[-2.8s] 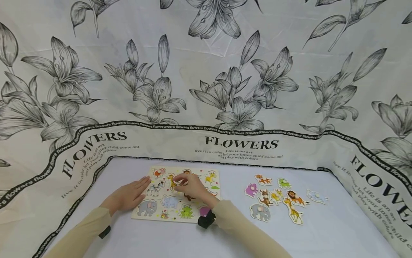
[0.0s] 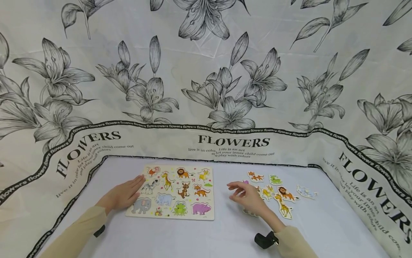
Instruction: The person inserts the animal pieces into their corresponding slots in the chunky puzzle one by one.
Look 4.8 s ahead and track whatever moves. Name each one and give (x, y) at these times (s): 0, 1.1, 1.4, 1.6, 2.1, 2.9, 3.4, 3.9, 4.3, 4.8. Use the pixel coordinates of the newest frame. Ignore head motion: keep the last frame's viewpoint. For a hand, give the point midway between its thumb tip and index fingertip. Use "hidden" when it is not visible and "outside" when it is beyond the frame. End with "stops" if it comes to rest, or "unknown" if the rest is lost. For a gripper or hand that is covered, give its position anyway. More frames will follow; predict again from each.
gray elephant puzzle piece: (250, 207) (250, 207) (250, 207) (250, 207) (248, 207) (248, 207) (248, 208) (246, 208) (240, 207) (226, 203)
right hand: (235, 191) (256, 201) (257, 203) (257, 204) (255, 204) (255, 205) (255, 205) (253, 204) (246, 203) (232, 200)

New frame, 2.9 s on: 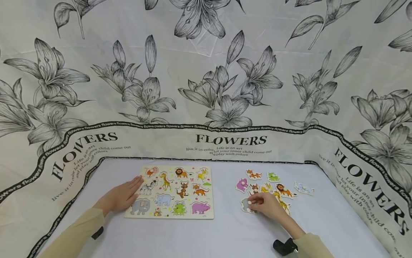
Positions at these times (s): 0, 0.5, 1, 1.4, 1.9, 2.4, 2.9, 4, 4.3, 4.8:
gray elephant puzzle piece: (247, 205) (247, 205) (245, 205) (238, 204) (224, 202) (205, 199) (193, 204) (169, 208) (163, 208) (160, 208)
right hand: (254, 203) (254, 203) (251, 201) (244, 201) (231, 198) (211, 196) (199, 200) (176, 205) (171, 205) (167, 204)

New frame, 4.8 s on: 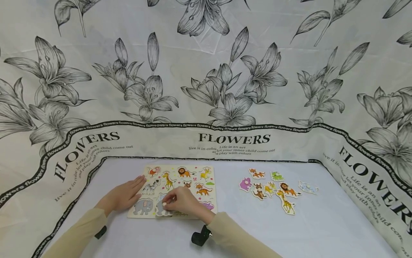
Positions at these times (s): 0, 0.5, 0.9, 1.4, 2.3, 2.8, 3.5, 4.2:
gray elephant puzzle piece: (163, 208) (158, 207) (152, 207) (145, 206) stops
right hand: (170, 204) (165, 203) (160, 203) (153, 202) (149, 202) (148, 203) (150, 206) (154, 209)

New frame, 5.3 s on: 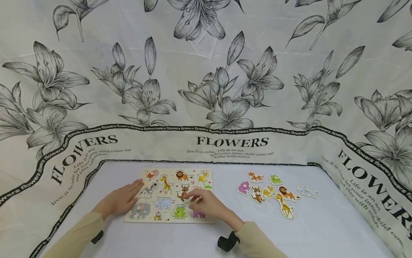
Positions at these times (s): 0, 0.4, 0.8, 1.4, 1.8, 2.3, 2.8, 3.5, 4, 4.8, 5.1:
right hand: (193, 201) (209, 198) (226, 194) (252, 192) (265, 191) (278, 192) (287, 197) (289, 202) (287, 203) (286, 204) (283, 203)

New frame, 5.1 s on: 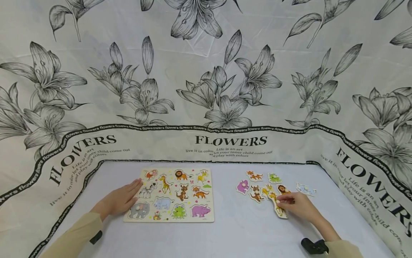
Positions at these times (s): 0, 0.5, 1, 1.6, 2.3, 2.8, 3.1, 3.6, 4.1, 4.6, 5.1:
yellow giraffe puzzle piece: (278, 207) (268, 204) (252, 202) (232, 200) (214, 198) (204, 195) (197, 192) (187, 190) (178, 189) (169, 187) (166, 185)
right hand: (282, 201) (271, 199) (256, 197) (238, 196) (218, 194) (209, 190) (203, 188) (193, 186) (183, 185) (176, 184) (172, 183)

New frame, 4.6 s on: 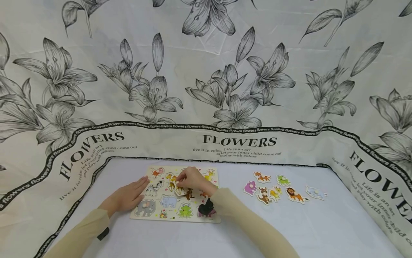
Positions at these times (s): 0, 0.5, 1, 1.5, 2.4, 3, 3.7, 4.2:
right hand: (183, 183) (179, 182) (177, 180) (177, 180) (179, 183) (184, 183) (208, 178) (227, 175)

